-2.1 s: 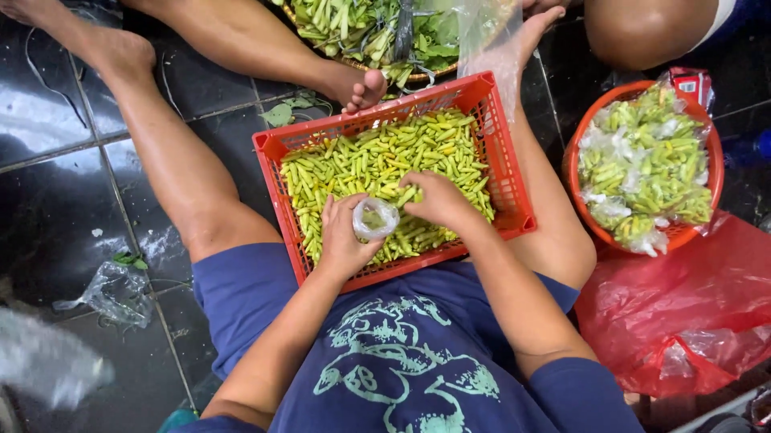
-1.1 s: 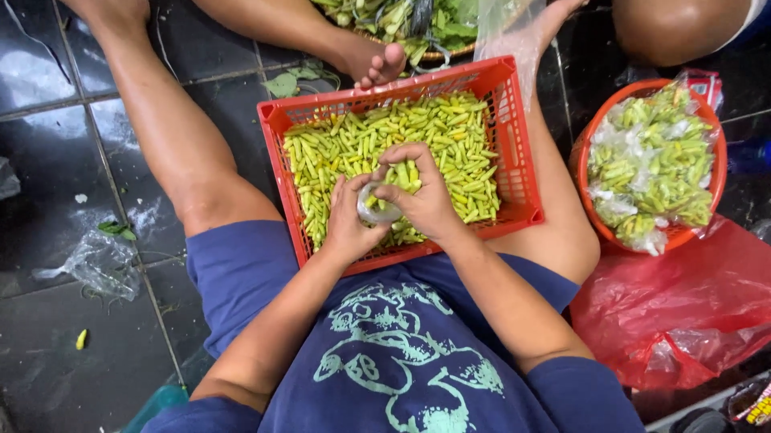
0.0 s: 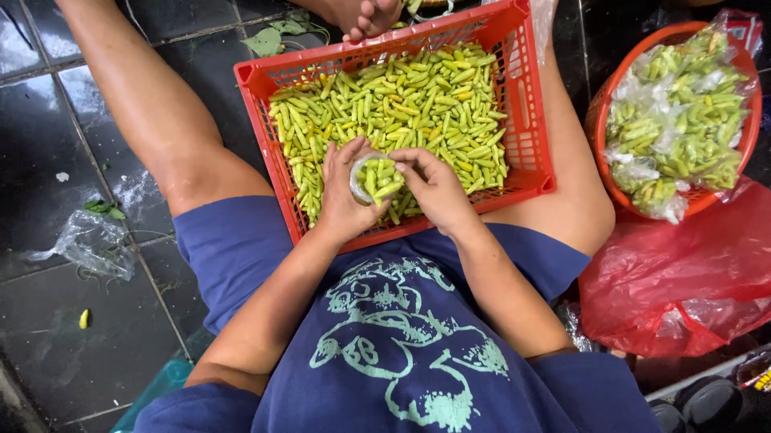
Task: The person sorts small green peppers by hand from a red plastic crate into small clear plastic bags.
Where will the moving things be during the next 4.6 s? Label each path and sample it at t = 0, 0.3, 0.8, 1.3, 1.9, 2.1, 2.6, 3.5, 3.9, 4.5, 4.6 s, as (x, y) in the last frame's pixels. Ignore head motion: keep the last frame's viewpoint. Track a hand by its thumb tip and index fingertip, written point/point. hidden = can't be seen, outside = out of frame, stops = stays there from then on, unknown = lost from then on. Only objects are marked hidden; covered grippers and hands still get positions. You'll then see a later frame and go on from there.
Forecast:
small clear plastic bag: (372, 179) (375, 182) (380, 188) (369, 170) (347, 185) (342, 185) (336, 179) (345, 182) (344, 171) (335, 177) (336, 178)
left hand: (393, 196)/(362, 139) (391, 202)/(365, 142) (373, 179)/(378, 168) (370, 182)/(367, 163) (359, 207)/(346, 181) (354, 203)/(341, 179) (348, 199)/(337, 174) (356, 198)/(345, 176) (358, 193)/(339, 164) (347, 193)/(328, 167) (346, 193)/(326, 167)
right hand: (396, 170)/(387, 156) (396, 173)/(390, 159) (387, 169)/(381, 159) (389, 161)/(391, 153) (563, 184)/(586, 134) outside/(647, 128) outside (378, 181)/(393, 141) (375, 168)/(379, 129) (373, 178)/(378, 141) (374, 178)/(378, 142)

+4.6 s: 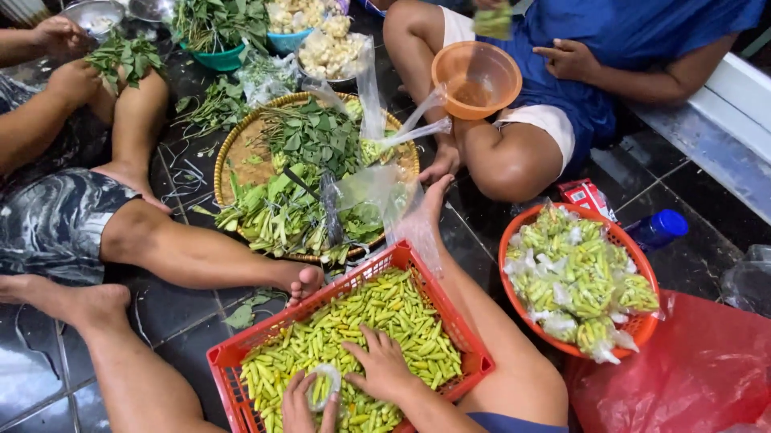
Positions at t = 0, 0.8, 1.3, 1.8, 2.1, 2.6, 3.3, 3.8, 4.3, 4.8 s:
small clear plastic bag: (323, 386) (319, 370) (316, 329) (319, 329) (315, 327) (323, 324) (335, 345) (349, 355) stops
left hand: (335, 397)/(313, 379) (331, 380)/(312, 364) (332, 340)/(317, 324) (336, 343)/(315, 321) (326, 335)/(311, 316) (335, 361)/(320, 319) (340, 370)/(318, 340) (352, 367)/(336, 337) (346, 366)/(328, 335) (347, 375)/(328, 335)
right hand: (344, 375)/(342, 342) (343, 359)/(343, 327) (335, 317)/(335, 293) (337, 319)/(338, 294) (341, 314)/(340, 294) (328, 341)/(322, 339) (353, 349)/(345, 335) (341, 329)/(331, 324) (358, 342)/(347, 297) (356, 339)/(347, 293)

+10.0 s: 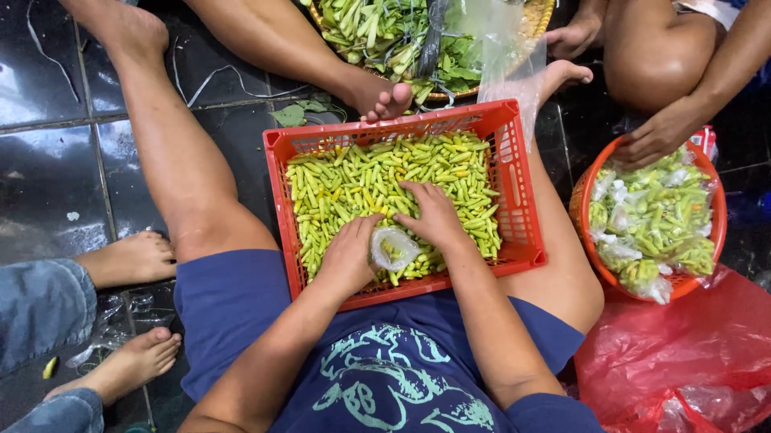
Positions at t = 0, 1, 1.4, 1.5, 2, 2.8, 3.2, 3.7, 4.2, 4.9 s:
small clear plastic bag: (393, 248) (391, 246) (392, 246) (392, 247) (383, 228) (381, 223) (382, 223) (385, 226) (382, 230) (382, 223)
handful of small green peppers: hidden hidden hidden hidden (424, 209) (390, 228) (385, 229) (388, 223) (382, 230) (381, 223)
left hand: (376, 265)/(381, 215) (376, 263)/(379, 214) (375, 262)/(380, 213) (376, 261)/(380, 211) (382, 243)/(372, 203) (388, 240)/(374, 209) (389, 243)/(375, 210) (388, 245)/(377, 213) (379, 253)/(366, 218) (384, 247)/(371, 208)
right hand: (397, 219)/(402, 186) (399, 215)/(402, 186) (401, 214)/(403, 191) (401, 214)/(403, 193) (418, 218)/(414, 197) (392, 245)/(383, 214) (395, 246)/(380, 219) (402, 229)/(387, 216) (414, 212)/(416, 198) (411, 204)/(409, 196)

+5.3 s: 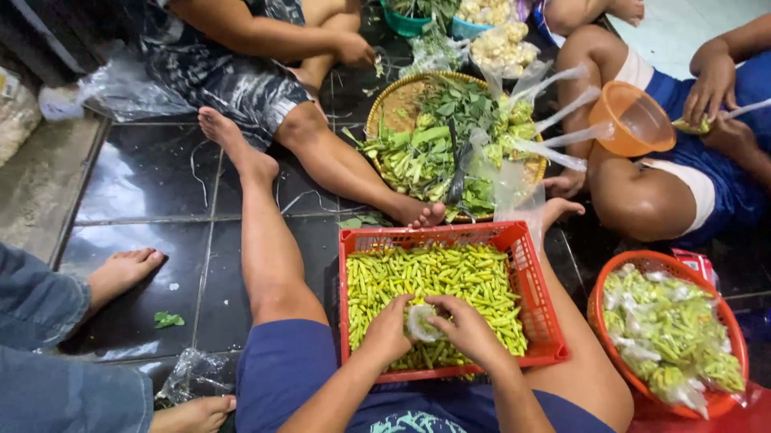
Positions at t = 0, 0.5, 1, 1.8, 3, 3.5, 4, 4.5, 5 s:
small clear plastic bag: (422, 321) (430, 327) (439, 323) (452, 316) (482, 300) (410, 280) (434, 364) (421, 353) (412, 347)
left hand: (414, 337)/(411, 298) (421, 345)/(418, 307) (422, 322)/(424, 316) (423, 350)/(425, 328) (415, 314)/(422, 325) (388, 274)/(416, 288) (413, 390)/(425, 355) (413, 347)/(407, 318) (411, 331)/(400, 289)
right hand: (434, 322)/(429, 303) (447, 318)/(452, 303) (447, 310)/(453, 291) (494, 273)/(497, 261) (432, 292)/(435, 296) (408, 328)/(392, 345) (419, 341)/(429, 360) (416, 331)/(417, 336) (425, 337)/(424, 314)

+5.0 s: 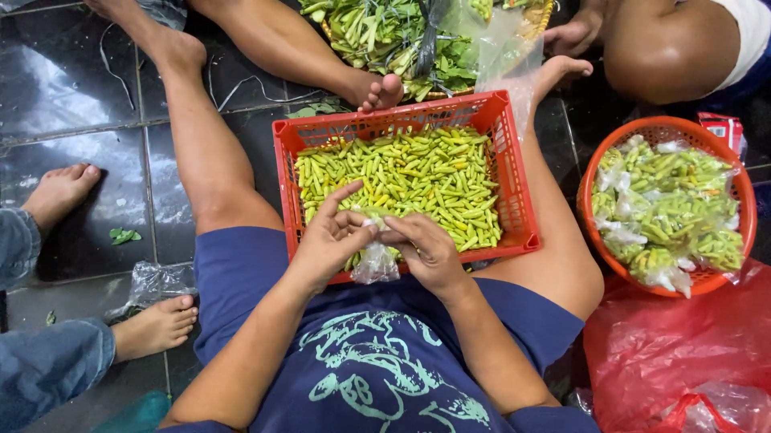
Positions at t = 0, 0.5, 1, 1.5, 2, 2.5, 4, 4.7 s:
small clear plastic bag: (376, 250) (372, 256) (379, 251) (386, 252) (381, 249) (659, 176) hidden hidden
small clear plastic bag: hidden hidden hidden hidden hidden hidden (415, 227) (388, 229)
left hand: (374, 232)/(357, 185) (375, 242)/(379, 209) (375, 238)/(380, 215) (378, 233)/(380, 222) (375, 239)/(365, 218) (346, 230)/(336, 200) (385, 264)/(388, 261) (382, 269)/(381, 257)
right hand: (389, 238)/(383, 216) (374, 234)/(379, 223) (374, 231)/(387, 233) (388, 231)/(397, 227) (381, 260)/(381, 234) (649, 183)/(678, 166) (410, 261)/(410, 238) (404, 272)/(395, 263)

